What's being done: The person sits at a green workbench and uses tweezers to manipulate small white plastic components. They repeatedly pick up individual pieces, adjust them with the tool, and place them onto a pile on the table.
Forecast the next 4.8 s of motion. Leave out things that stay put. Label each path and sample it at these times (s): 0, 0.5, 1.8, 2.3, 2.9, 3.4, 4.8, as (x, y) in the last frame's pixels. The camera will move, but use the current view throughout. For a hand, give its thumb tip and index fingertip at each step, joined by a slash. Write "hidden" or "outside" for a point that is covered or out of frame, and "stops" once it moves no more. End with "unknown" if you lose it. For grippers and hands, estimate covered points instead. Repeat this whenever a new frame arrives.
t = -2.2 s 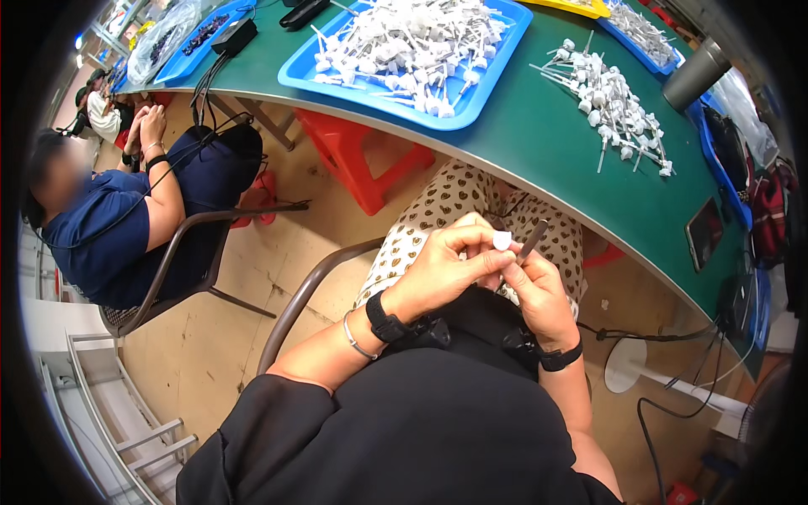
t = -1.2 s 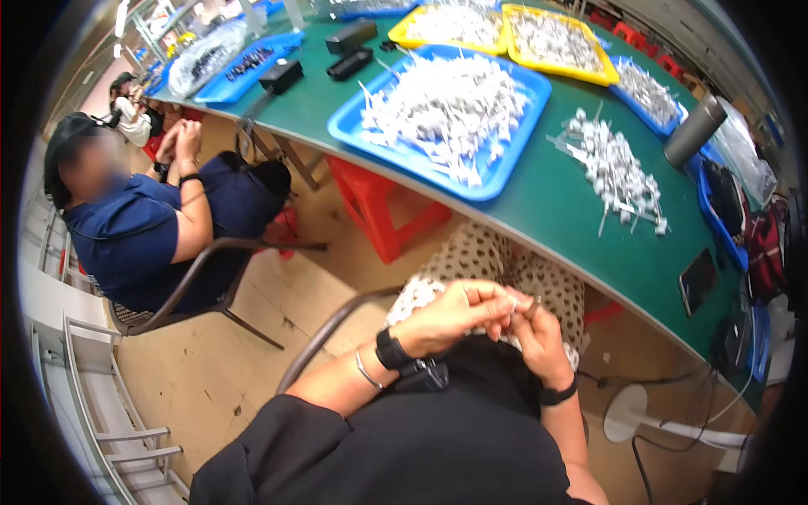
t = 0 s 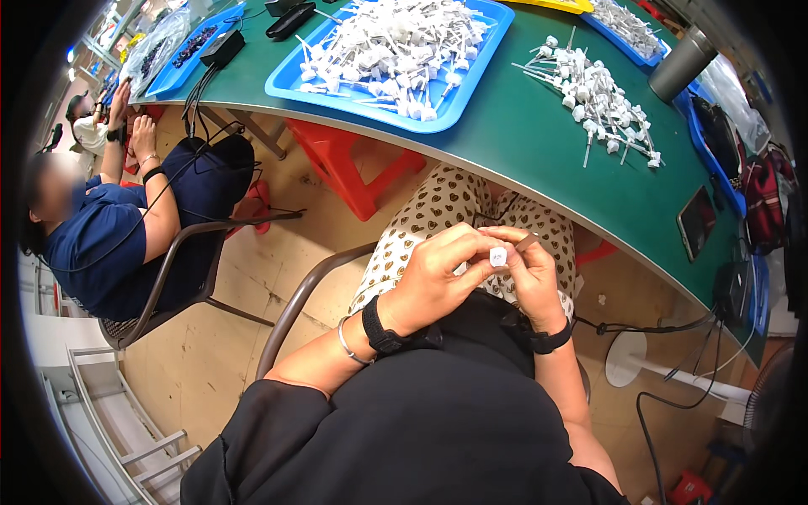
metal tweezers: (523, 245) (554, 255) (653, 261) (654, 261) (593, 260) (581, 270) (575, 267)
white plastic stemmed part: (591, 129) (591, 129) hidden hidden (512, 244) (504, 247) (504, 257)
left hand: (497, 265)/(500, 247) (487, 260)/(496, 241) (609, 149)/(566, 135) (548, 116)/(531, 111) (513, 248)/(524, 237) (504, 255)/(509, 244) (498, 260)/(507, 249)
right hand: (503, 245)/(490, 231) (530, 247)/(518, 236) (667, 272)/(643, 238) (668, 269)/(648, 236) (559, 262)/(568, 239) (543, 258)/(551, 249) (533, 257)/(536, 250)

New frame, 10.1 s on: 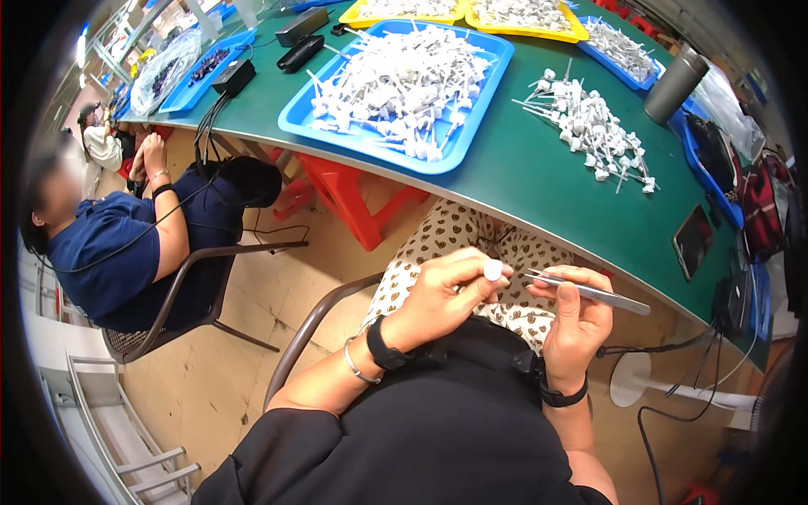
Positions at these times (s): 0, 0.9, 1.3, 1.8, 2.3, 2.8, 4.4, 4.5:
metal tweezers: (587, 292) (630, 302) (628, 302) (587, 291) (562, 297) stops
white plastic stemmed part: (590, 162) (578, 166) (573, 168) (497, 269) (494, 277) (495, 283) stops
left hand: (497, 273)/(505, 272) (585, 164)/(592, 159) (587, 182)/(584, 165) (501, 286)/(503, 266) (494, 284)/(494, 278) (496, 286)/(495, 281) stops
right hand: (562, 285)/(567, 269) (604, 294)/(614, 277) (609, 294)/(613, 277) (568, 285)/(567, 272) (523, 287)/(528, 275) (522, 285)/(524, 276) stops

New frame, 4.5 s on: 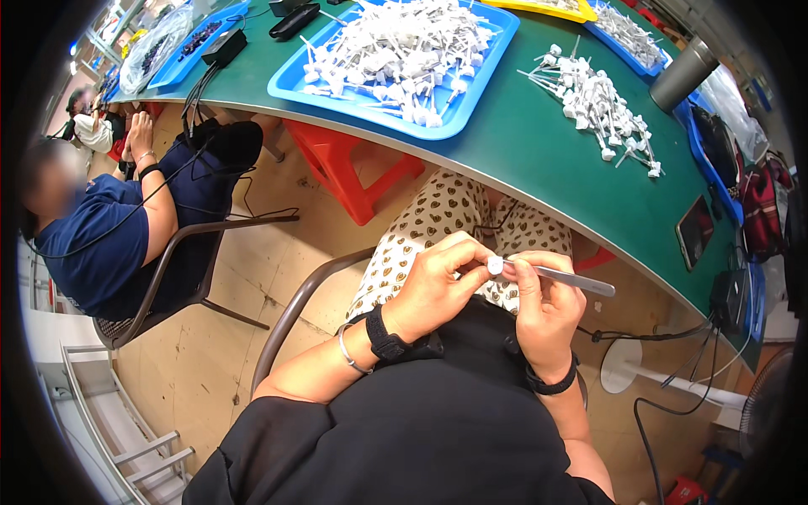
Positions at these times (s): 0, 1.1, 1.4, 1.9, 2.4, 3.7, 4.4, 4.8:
metal tweezers: (559, 276) (561, 275) (561, 275) (562, 272) (559, 276) (564, 275) (549, 285) (587, 271)
right hand: (519, 264)/(521, 259) (520, 265)/(522, 256) (519, 265)/(521, 256) (523, 263)/(525, 254) (516, 265)/(516, 261) (520, 266)/(523, 258) (504, 274)/(509, 270) (568, 258)/(567, 251)

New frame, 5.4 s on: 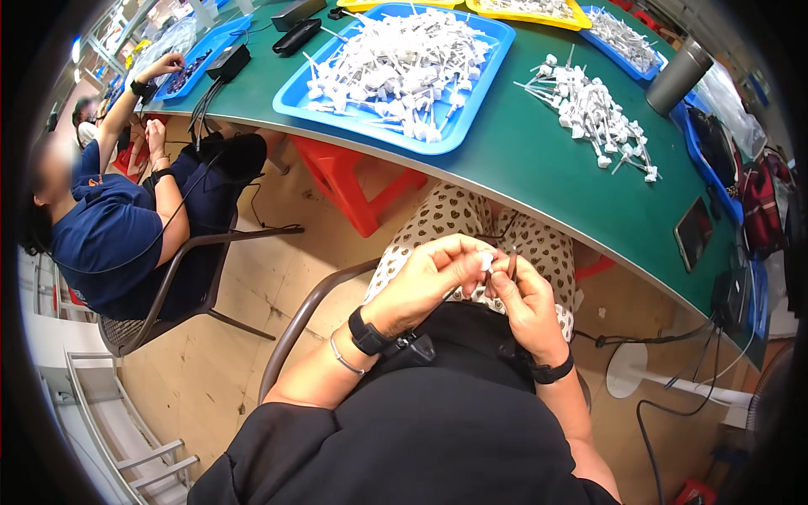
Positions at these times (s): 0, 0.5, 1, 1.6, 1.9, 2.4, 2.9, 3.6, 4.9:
metal tweezers: (511, 268) (515, 295) (512, 274) (513, 273) (512, 269) (534, 255) (534, 253) (537, 247) (572, 243)
white plastic stemmed part: (485, 260) (483, 283) (495, 265) (500, 272) (497, 268) (509, 259) (512, 253) (511, 248) (511, 223)
left hand: (486, 261)/(491, 258) (483, 267)/(487, 278) (482, 257)/(495, 261) (497, 284)/(500, 267) (497, 289)/(501, 267) (511, 274)/(511, 264) (513, 261)/(513, 259) (516, 264)/(515, 256) (504, 239)/(504, 225)
right hand: (493, 277)/(488, 276) (485, 284)/(487, 282) (493, 271)/(490, 262) (493, 275)/(486, 267) (493, 276)/(486, 268) (510, 267)/(502, 259) (513, 263)/(503, 256) (515, 258)/(507, 254) (568, 242)/(534, 231)

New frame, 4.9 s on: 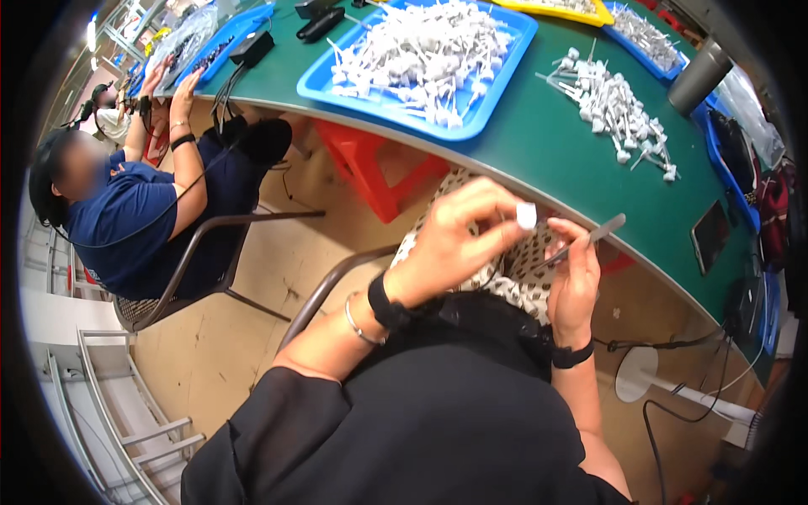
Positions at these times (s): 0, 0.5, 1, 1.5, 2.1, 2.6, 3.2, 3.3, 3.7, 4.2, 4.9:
metal tweezers: (586, 240) (568, 259) (579, 258) (653, 267) (675, 273) (671, 270) (664, 258) (667, 261) (651, 250) (618, 265) (575, 274)
white plastic stemmed part: (526, 216) (471, 183) (460, 166) hidden hidden hidden hidden hidden hidden hidden hidden
white plastic stemmed part: hidden hidden hidden hidden hidden hidden hidden hidden hidden (520, 224) (506, 259)
small heap of white plastic parts: (614, 109) (614, 109) (614, 109) (614, 109) (625, 125) (623, 130) (598, 116) stops
left hand: (518, 231)/(519, 218) (473, 191)/(471, 185) (454, 172)/(453, 161) (547, 132)/(548, 86) (620, 137)/(608, 112) (573, 125)/(575, 101) (572, 145)/(572, 145) (584, 142)/(584, 143) (576, 82)/(571, 72) (520, 236)/(527, 225) (506, 266)/(510, 258)
right hand: (582, 238)/(549, 227) (559, 260)/(547, 246) (566, 261)/(563, 241) (659, 274)/(645, 242) (687, 284)/(674, 252) (679, 278)/(665, 246) (680, 270)/(664, 238) (679, 270)/(665, 238) (654, 258)/(646, 225) (617, 271)/(602, 244) (540, 268)/(545, 253)

